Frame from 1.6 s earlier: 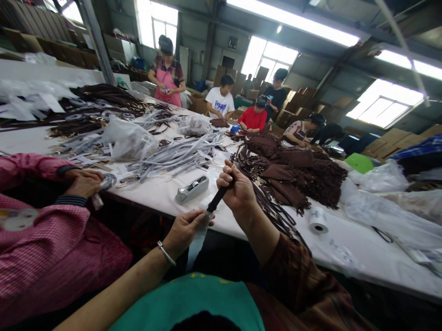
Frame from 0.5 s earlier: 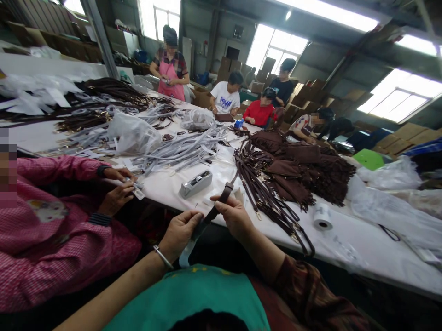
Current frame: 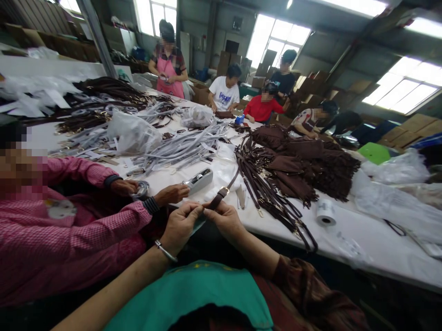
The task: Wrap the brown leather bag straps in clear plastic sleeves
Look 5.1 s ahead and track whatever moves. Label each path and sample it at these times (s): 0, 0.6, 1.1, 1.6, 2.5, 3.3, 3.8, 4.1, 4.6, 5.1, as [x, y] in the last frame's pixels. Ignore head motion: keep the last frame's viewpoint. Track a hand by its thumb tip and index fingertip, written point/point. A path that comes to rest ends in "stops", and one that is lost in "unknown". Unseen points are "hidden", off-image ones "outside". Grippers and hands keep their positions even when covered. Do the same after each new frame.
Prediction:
brown leather strap with gold hardware: [217, 200] [215, 200] [214, 205] [213, 206] [213, 205] [218, 219] [218, 215] [209, 209] stops
clear plastic sleeve: [198, 224] [199, 219] [197, 218] [196, 218] [189, 223] [190, 214] [191, 220] [191, 227] [193, 229] [193, 220]
left hand: [202, 209]/[205, 210] [202, 214]/[197, 215] [201, 215]/[197, 218] [203, 221]/[199, 223] [193, 223]/[188, 229] [195, 221]/[190, 228] [193, 223]/[191, 228] [193, 222]/[190, 229] [190, 220]/[187, 222] [194, 217]/[193, 222]
right hand: [205, 212]/[202, 208] [205, 210]/[203, 212] [203, 216]/[200, 223] [203, 218]/[196, 219] [204, 210]/[205, 219] [202, 232]/[193, 227] [198, 225]/[194, 224] [195, 219]/[199, 228] [196, 217]/[198, 226] [197, 214]/[198, 222]

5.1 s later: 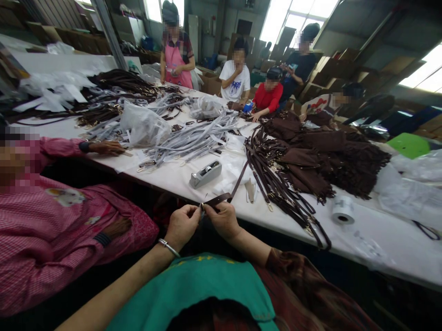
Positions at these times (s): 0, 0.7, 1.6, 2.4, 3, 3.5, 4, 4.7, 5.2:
brown leather strap with gold hardware: [220, 200] [220, 198] [219, 201] [206, 195] [236, 177] [220, 178] [209, 184] [214, 171] [198, 180]
clear plastic sleeve: [202, 211] [203, 210] [199, 211] [192, 228] [193, 230] [182, 219] [177, 216] [185, 216] [192, 213]
left hand: [202, 209]/[202, 213] [203, 215]/[201, 219] [201, 214]/[198, 219] [193, 219]/[188, 224] [191, 219]/[185, 224] [191, 198]/[186, 203] [166, 202]/[163, 205] [195, 192]/[187, 198] [192, 190]/[192, 190]
right hand: [205, 206]/[206, 214] [207, 203]/[206, 210] [205, 217]/[203, 209] [224, 188]/[211, 183] [284, 116]/[267, 116] [192, 186]/[181, 177] [261, 157]/[250, 156] [211, 149]/[195, 161] [186, 177]/[174, 182]

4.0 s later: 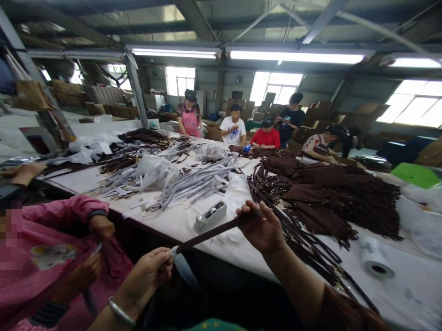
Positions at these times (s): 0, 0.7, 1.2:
brown leather strap with gold hardware: [216, 231] [220, 218] [205, 227]
clear plastic sleeve: [184, 268] [193, 269] [200, 265]
left hand: [175, 252]/[171, 256] [203, 240]/[195, 247] [201, 239]/[200, 238]
right hand: [261, 202]/[251, 202] [217, 203]/[204, 211] [196, 225]/[184, 230]

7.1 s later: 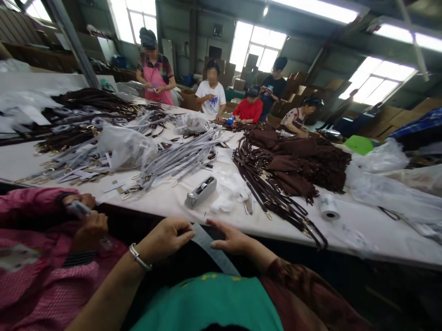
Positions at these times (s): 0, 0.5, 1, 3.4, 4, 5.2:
clear plastic sleeve: [213, 248] [218, 246] [217, 238] hidden [261, 240] [256, 273]
brown leather strap with gold hardware: hidden hidden hidden [293, 172] [270, 205] [296, 289]
left hand: [193, 233]/[187, 240] [212, 231]/[213, 228] [223, 236]/[222, 234] unknown
right hand: [214, 251]/[210, 228] [216, 238]/[215, 241] [260, 239]/[254, 247] [283, 159]/[281, 163] [284, 181]/[281, 177] [297, 318]/[290, 317]

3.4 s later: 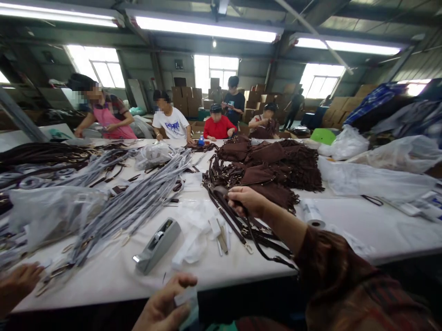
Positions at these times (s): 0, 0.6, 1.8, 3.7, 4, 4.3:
brown leather strap with gold hardware: [242, 208] [201, 291] outside outside outside outside
right hand: [226, 194]/[227, 198] [213, 243]/[214, 234] outside outside outside outside

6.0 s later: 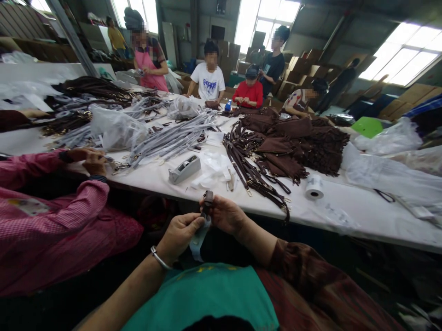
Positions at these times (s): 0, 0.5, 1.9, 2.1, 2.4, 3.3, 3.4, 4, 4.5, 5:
clear plastic sleeve: [199, 240] [191, 237] [192, 218] [193, 217] [194, 221] [198, 223] [195, 227] [192, 222] [185, 240] [184, 234]
brown leather strap with gold hardware: [208, 201] [204, 193] [207, 201] [209, 201] [209, 203] [211, 202] [210, 203] [206, 211] [192, 212] [192, 197]
left hand: [207, 219]/[210, 220] [198, 212]/[200, 210] [197, 219]/[193, 223] [197, 218]/[195, 222] [198, 218]/[196, 223] [200, 220]/[198, 223] [198, 220]/[196, 222] [195, 222]/[194, 228] [189, 227]/[189, 231] [176, 220]/[173, 225]
right hand: [215, 195]/[204, 202] [199, 209]/[196, 205] [197, 212]/[197, 213] [199, 212]/[199, 212] [200, 216]/[198, 214] [202, 213]/[201, 216] [200, 218]/[198, 217] [197, 228]/[192, 224] [197, 223]/[194, 218] [185, 207]/[183, 208]

